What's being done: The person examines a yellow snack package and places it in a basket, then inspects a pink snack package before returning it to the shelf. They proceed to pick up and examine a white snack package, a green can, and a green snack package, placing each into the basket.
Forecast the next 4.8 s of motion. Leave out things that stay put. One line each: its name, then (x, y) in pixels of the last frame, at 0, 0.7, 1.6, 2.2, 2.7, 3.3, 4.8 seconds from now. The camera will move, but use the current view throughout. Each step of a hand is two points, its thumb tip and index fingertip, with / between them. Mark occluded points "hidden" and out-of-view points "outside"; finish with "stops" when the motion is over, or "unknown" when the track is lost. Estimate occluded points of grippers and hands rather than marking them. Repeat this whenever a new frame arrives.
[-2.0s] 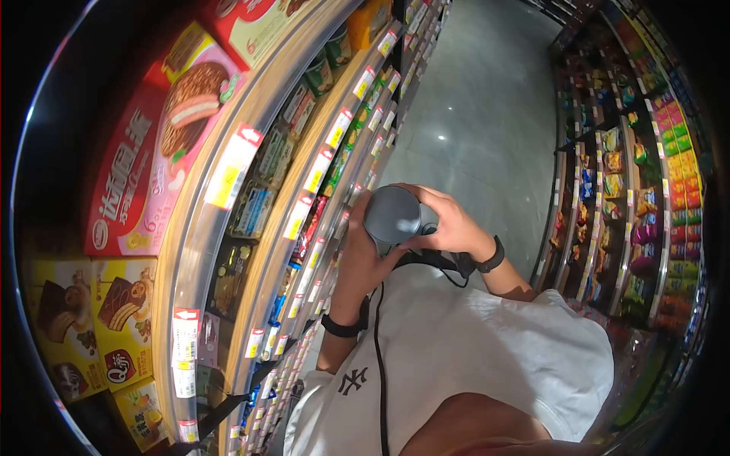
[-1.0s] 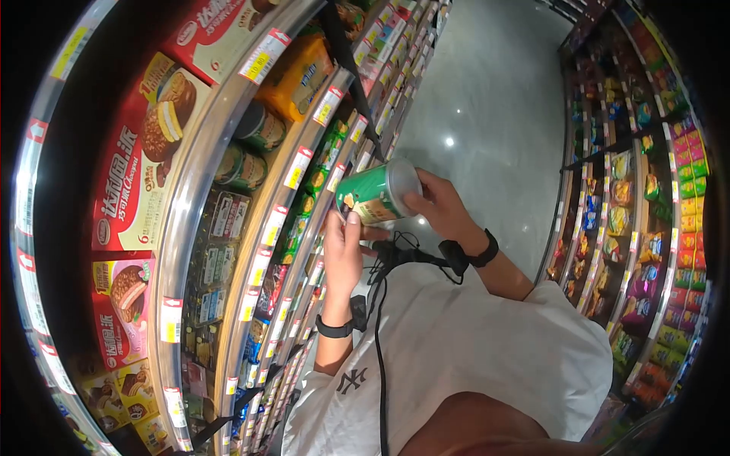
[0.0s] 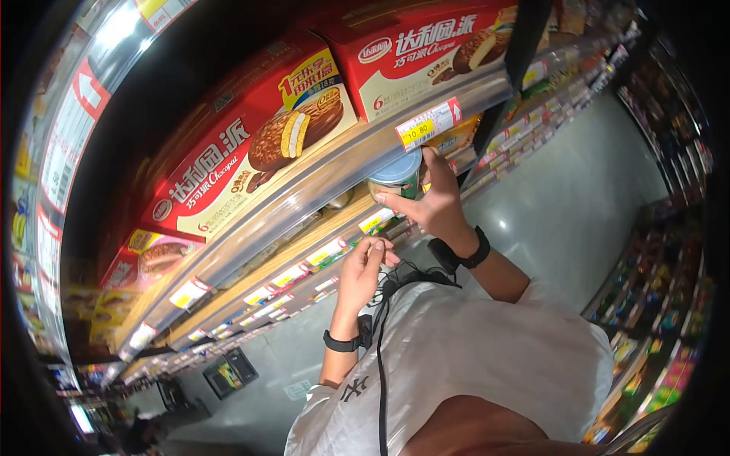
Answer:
green can with gray lid: (396, 177) hidden (367, 155) (366, 153) (365, 159) (359, 168) hidden
left hand: (380, 243)/(390, 247) (395, 288)/(402, 287) (348, 356)/(356, 351) (354, 354)/(360, 349) (358, 353)/(364, 347) (348, 360)/(356, 355) outside
right hand: (384, 196)/(407, 151) (363, 158)/(371, 131) (358, 162)/(360, 118) (356, 166)/(359, 125) (352, 178)/(358, 130) (387, 167)/(405, 146) (257, 426)/(253, 424)

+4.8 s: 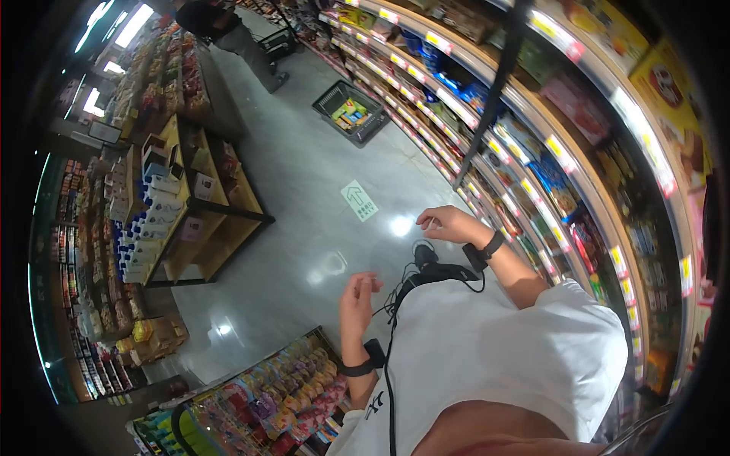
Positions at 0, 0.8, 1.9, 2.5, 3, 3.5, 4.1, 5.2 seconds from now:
yellow-green Nabati wafer pack: (346, 112) (346, 112) (346, 112) (346, 112) (351, 108) (331, 98) (258, 38) (211, 92)
left hand: (367, 277)/(373, 276) (233, 175)/(240, 175) (246, 50)/(250, 53) (258, 59)/(262, 63) (267, 101)/(269, 105) (260, 73)/(262, 76) (250, 39)/(258, 37) (206, 96)/(219, 75)
right hand: (427, 234)/(422, 223) (298, 134)/(298, 130) (332, 53)/(339, 55) (325, 66)/(329, 71) (347, 109)/(359, 105) (328, 97)/(337, 96) (251, 36)/(261, 30) (198, 94)/(210, 88)

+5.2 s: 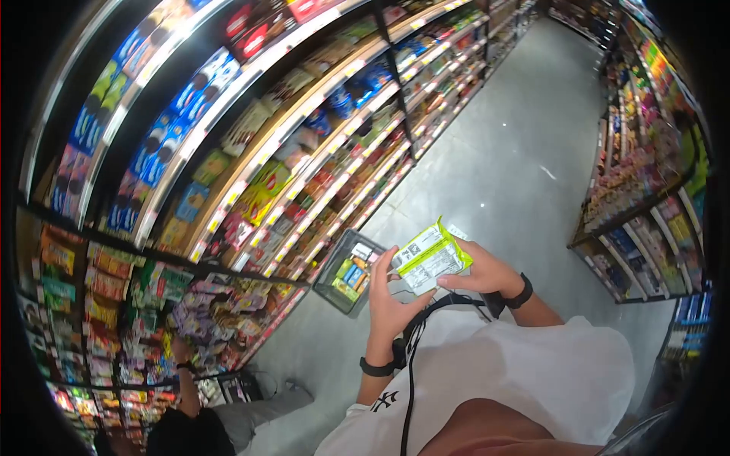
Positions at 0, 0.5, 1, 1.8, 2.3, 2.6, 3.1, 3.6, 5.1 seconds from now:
yellow-green Nabati wafer pack: (431, 258) (445, 272) (326, 307) (337, 278) (467, 192) (487, 165) (455, 97) (428, 74) (408, 175)
left hand: (431, 290)/(396, 247) (439, 302)/(417, 255) (341, 334)/(307, 297) (347, 306)/(315, 267) (458, 228)/(434, 176) (479, 198)/(453, 148) (448, 128)/(443, 102) (438, 109)/(431, 81) (409, 203)/(379, 197)
right hand: (440, 282)/(429, 246) (459, 302)/(455, 234) (350, 332)/(331, 274) (359, 302)/(346, 249) (476, 224)/(474, 168) (494, 196)/(492, 147) (468, 124)/(465, 88) (439, 69)/(427, 77) (414, 156)/(387, 162)

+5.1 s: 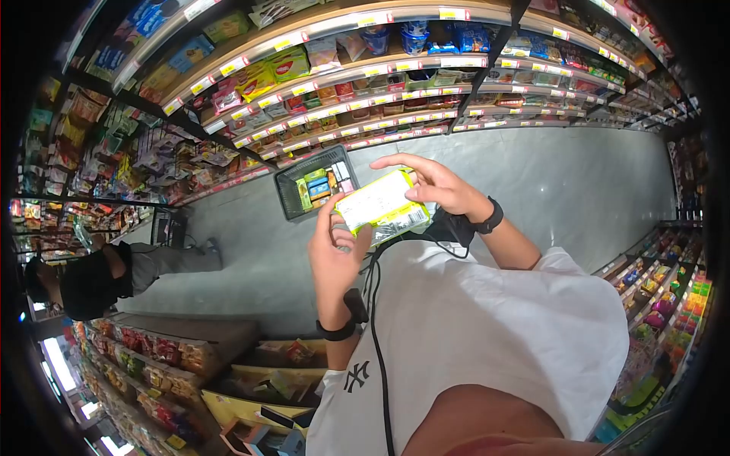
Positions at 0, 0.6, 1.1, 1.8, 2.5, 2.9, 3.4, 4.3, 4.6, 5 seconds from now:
yellow-green Nabati wafer pack: (382, 206) (373, 221) (377, 213) (381, 219) (383, 218) (385, 209) (399, 206) (383, 224) (397, 222) (385, 225)
left hand: (365, 227)/(341, 195) (357, 238)/(334, 203) (359, 237)/(335, 200) (358, 246)/(339, 205) (358, 244)/(344, 205) (369, 231)/(347, 195) (385, 226)/(370, 193) (365, 236)/(351, 207) (376, 221)/(364, 199) (371, 236)/(356, 211)
right hand: (406, 193)/(376, 167) (401, 231)/(372, 178) (401, 219)/(375, 173) (405, 223)/(381, 177) (409, 222)/(385, 180) (410, 217)/(389, 178) (423, 214)/(408, 177) (406, 231)/(394, 193) (419, 226)/(404, 193) (413, 220)/(396, 194)

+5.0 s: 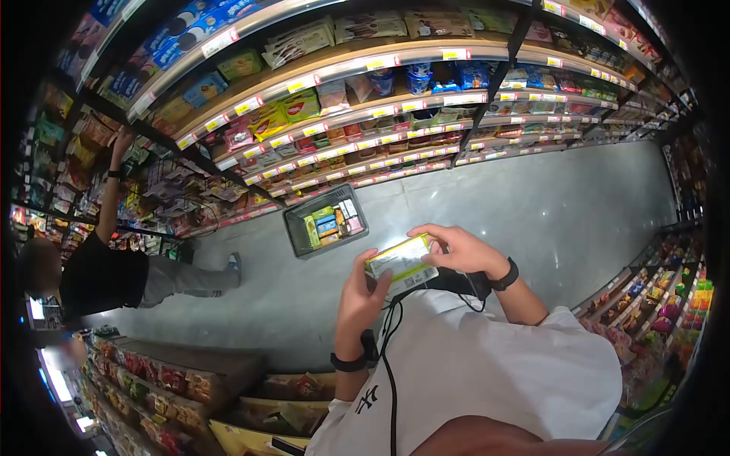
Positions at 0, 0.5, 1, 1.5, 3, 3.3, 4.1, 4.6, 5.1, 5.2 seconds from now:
yellow-green Nabati wafer pack: (401, 264) (407, 260) (502, 242) (553, 240) (319, 130) (303, 116) (305, 123) (282, 125) hidden hidden
left hand: (389, 275)/(374, 252) (398, 282)/(372, 249) (492, 256)/(473, 219) (553, 268)/(543, 214) (302, 182)/(289, 167) (270, 176)/(260, 170) (240, 170)/(234, 164) (240, 179)/(234, 174) (251, 191)/(246, 185) (251, 191)/(245, 186)
right hand: (427, 259)/(411, 235) (435, 257)/(423, 230) (534, 241)/(526, 213) (577, 232)/(568, 214) (324, 130)/(323, 120) (303, 112)/(310, 102) (303, 113)/(306, 104) (279, 122)/(279, 112) (266, 121)/(274, 116) (266, 122)/(273, 113)

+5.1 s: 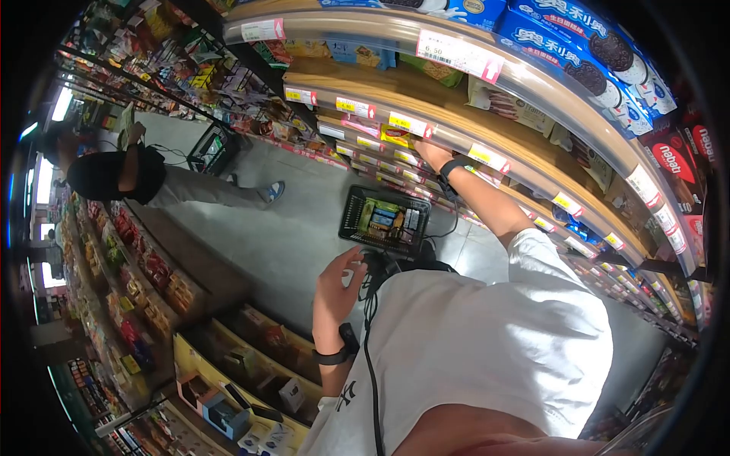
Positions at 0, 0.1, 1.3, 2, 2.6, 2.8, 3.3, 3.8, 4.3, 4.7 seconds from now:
lime-green soda cracker pack: (387, 206) (387, 206) (387, 206) (379, 207) (316, 247) (319, 284) (435, 397) (497, 431) (547, 410) (580, 382)
left hand: (362, 266)/(357, 247) (362, 268)/(356, 248) (348, 317)/(341, 312) (360, 319)/(340, 305) (306, 281)/(282, 237) (307, 315)/(281, 266) (401, 393)/(401, 378) (487, 423)/(474, 420) (541, 403)/(530, 400) (576, 380)/(590, 359)
right hand: (410, 134)/(420, 133) (410, 137)/(423, 131) (386, 240)/(394, 237) (381, 214)/(390, 212) (346, 263)/(346, 249) (350, 304)/(350, 295) (446, 412)/(468, 407) (510, 442)/(512, 438) (559, 420)/(557, 419) (569, 405)/(574, 389)

